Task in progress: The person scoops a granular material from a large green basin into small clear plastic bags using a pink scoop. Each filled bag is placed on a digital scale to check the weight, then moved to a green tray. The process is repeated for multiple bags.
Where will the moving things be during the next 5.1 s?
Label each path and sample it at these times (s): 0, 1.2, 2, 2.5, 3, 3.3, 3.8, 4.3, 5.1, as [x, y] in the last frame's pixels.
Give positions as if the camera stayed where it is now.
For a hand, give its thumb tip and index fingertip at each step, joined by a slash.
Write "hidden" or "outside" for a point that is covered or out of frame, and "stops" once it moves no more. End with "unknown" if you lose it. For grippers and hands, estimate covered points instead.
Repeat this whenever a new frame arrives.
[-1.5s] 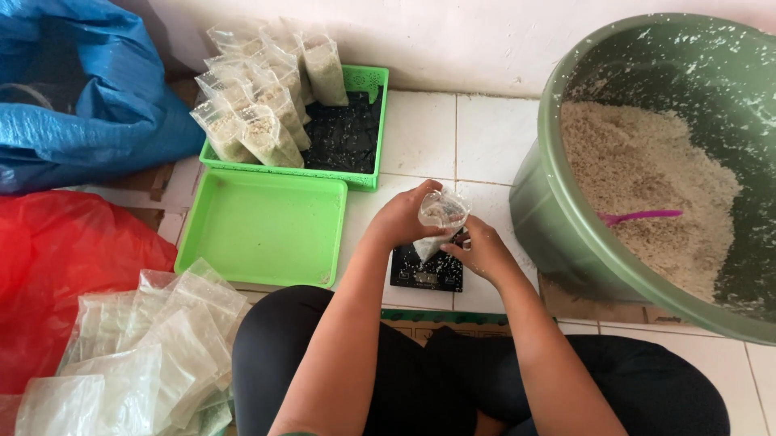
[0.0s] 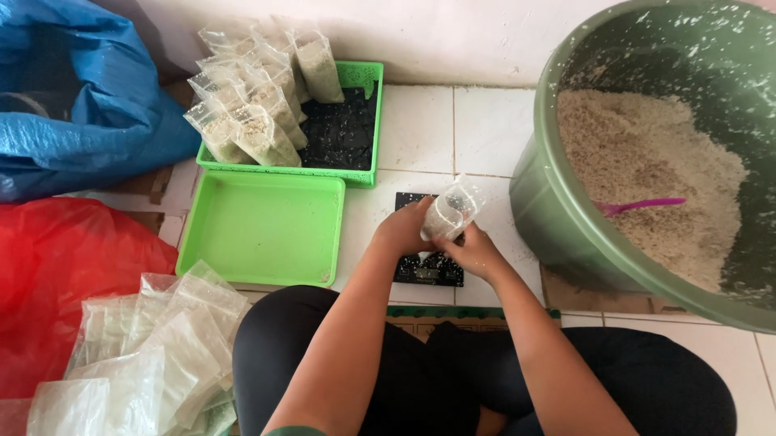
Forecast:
pink plastic scoop: [633, 206] [633, 206] [633, 206] [633, 206] [633, 206] [633, 206] [602, 211] [600, 167] [607, 173]
left hand: [439, 251]/[435, 204] [429, 251]/[419, 218] [398, 228]/[393, 209] [404, 246]/[387, 222] [427, 213]/[417, 177] [515, 222]/[527, 200] [547, 239]/[565, 217] [597, 229]/[610, 200] [588, 242]/[609, 205]
right hand: [434, 239]/[449, 221] [430, 239]/[445, 221] [428, 270]/[462, 223] [467, 282]/[478, 254] [561, 284]/[546, 251] [662, 191]/[665, 192] [634, 214]/[640, 224] [626, 182]/[613, 180] [628, 174]/[629, 184]

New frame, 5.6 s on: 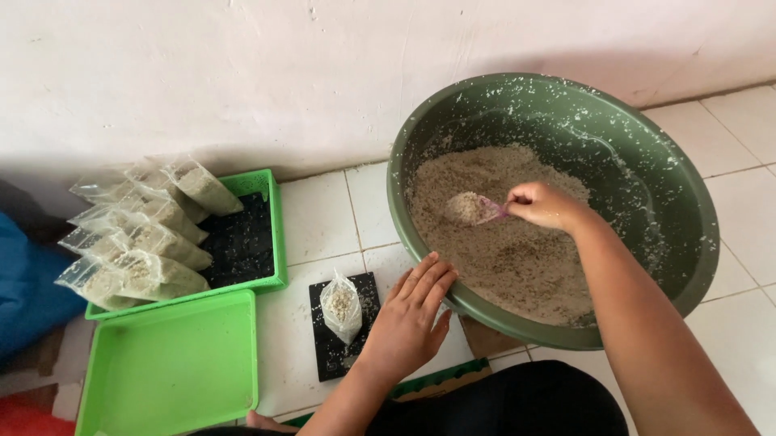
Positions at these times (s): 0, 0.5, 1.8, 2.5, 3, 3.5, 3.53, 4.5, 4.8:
pink plastic scoop: [486, 210] [476, 207] [363, 295] [353, 295] [332, 299] [337, 291] [338, 290] [471, 197] [441, 219]
left hand: [452, 311]/[456, 272] [451, 317]/[456, 271] [321, 297]/[312, 299] [322, 294]/[317, 304] [322, 294]/[316, 301] [321, 295]/[312, 305] [320, 294]/[310, 305] [414, 318]/[430, 292] [426, 329]/[453, 289]
right hand: [511, 211]/[509, 219] [494, 208]/[507, 218] [388, 302]/[397, 302] [380, 294]/[390, 305] [346, 282]/[352, 295] [373, 290]/[383, 303] [373, 289]/[383, 302] [507, 210]/[491, 206] [457, 220]/[454, 226]

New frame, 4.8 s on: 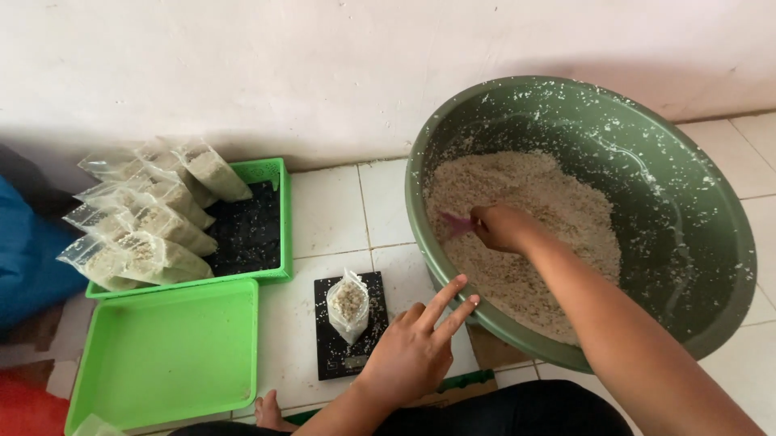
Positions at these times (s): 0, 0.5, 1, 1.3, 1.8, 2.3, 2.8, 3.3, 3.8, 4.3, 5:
pink plastic scoop: [462, 223] [493, 230] [497, 209] [493, 205] [387, 286] [349, 281] [361, 290] [384, 290] [392, 286] [389, 293] [503, 234]
left hand: [443, 338]/[476, 299] [446, 349]/[472, 310] [451, 368]/[482, 327] [322, 312]/[316, 296] [335, 295]/[325, 298] [335, 289]/[331, 295] [330, 292]/[325, 295] [312, 287]/[312, 292] [311, 281]/[314, 293] [312, 284]/[315, 293] [408, 355]/[432, 336]
right hand: [478, 225]/[474, 231] [512, 224]/[509, 228] [524, 210]/[521, 216] [529, 211]/[523, 223] [413, 294]/[419, 299] [375, 286]/[381, 301] [388, 302]/[402, 310] [408, 315]/[409, 310] [413, 310]/[413, 308] [413, 316]/[410, 315] [530, 233]/[529, 241]

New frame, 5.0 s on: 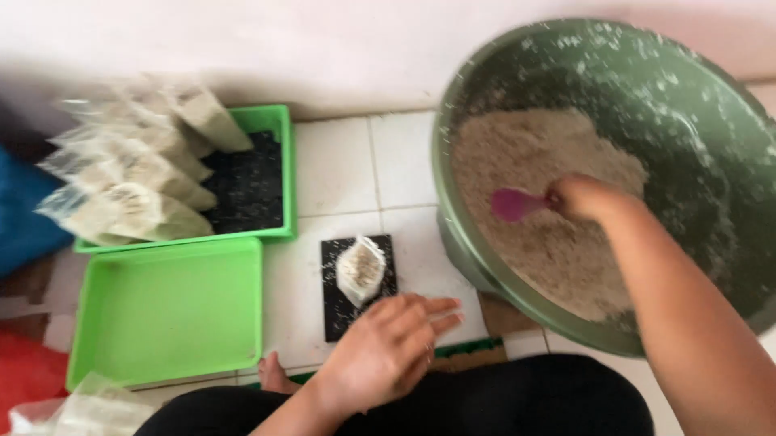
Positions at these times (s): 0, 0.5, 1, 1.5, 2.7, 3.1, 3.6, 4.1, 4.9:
pink plastic scoop: [525, 203] [514, 209] [530, 211] [554, 188] [364, 257] [400, 263] [404, 255] [412, 263] [550, 172]
left hand: [435, 342]/[462, 322] [481, 319]/[533, 287] [486, 332]/[533, 290] [381, 297]/[380, 275] [346, 259]/[339, 261] [338, 251]/[331, 256] [333, 245]/[326, 253] [335, 248]/[328, 256] [455, 278]/[493, 245]
right hand: [555, 205]/[552, 213] [542, 219]/[531, 213] [548, 203]/[555, 221] [606, 196]/[585, 209] [391, 273]/[396, 283] [428, 286]/[428, 279] [431, 276]/[431, 271] [444, 288]/[441, 283] [591, 189]/[588, 200]

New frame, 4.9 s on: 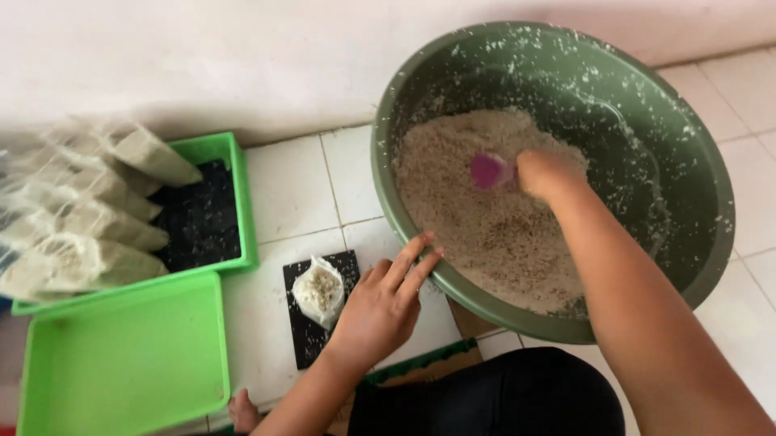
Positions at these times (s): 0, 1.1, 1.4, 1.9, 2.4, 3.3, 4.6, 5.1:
pink plastic scoop: [496, 171] [438, 167] [566, 151] [539, 174] [521, 197] [497, 231] [505, 179] [466, 189]
left hand: [409, 288]/[439, 251] [413, 298]/[441, 248] [414, 296]/[440, 251] [414, 297]/[437, 251] [418, 299]/[438, 251] [421, 300]/[440, 252] [422, 300]/[441, 252] [278, 296]/[266, 268]
right hand: [536, 183]/[534, 193] [441, 146]/[468, 166] [555, 144]/[576, 164] [564, 180]/[561, 189] [546, 196]/[554, 191] [504, 226]/[524, 226] [540, 180]/[524, 185] [511, 191]/[516, 214]

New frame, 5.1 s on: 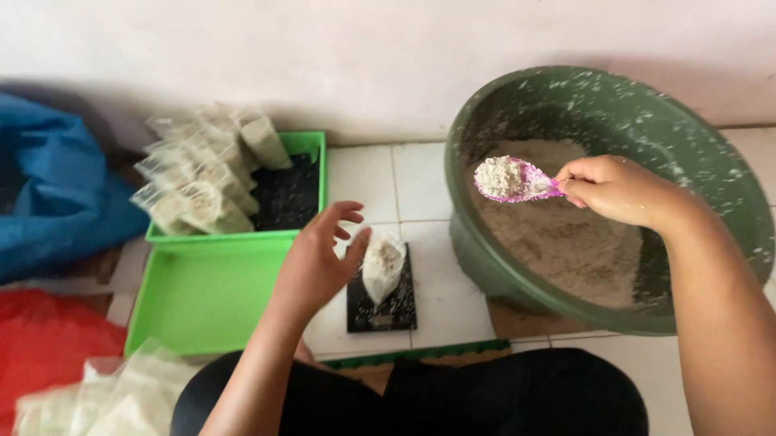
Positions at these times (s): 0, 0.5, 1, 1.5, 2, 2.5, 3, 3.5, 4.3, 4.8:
pink plastic scoop: [525, 183] [416, 240] [381, 244] [389, 247] [402, 242] [420, 244] [429, 245] [565, 191] [520, 211] [531, 207]
left hand: [370, 236]/[364, 215] [376, 247]/[370, 246] [373, 246]/[368, 251] [374, 246]/[369, 250] [375, 246]/[369, 249] [364, 235]/[358, 241] [359, 237]/[356, 249] [427, 273]/[436, 261] [519, 326]/[547, 296] [515, 327]/[548, 296]
right hand: [562, 186]/[565, 207] [442, 240]/[448, 255] [403, 242]/[407, 256] [415, 242]/[419, 251] [433, 246]/[438, 260] [445, 265]/[443, 259] [449, 269]/[447, 259] [601, 208]/[586, 218] [551, 215]/[543, 220] [552, 205]/[550, 210]

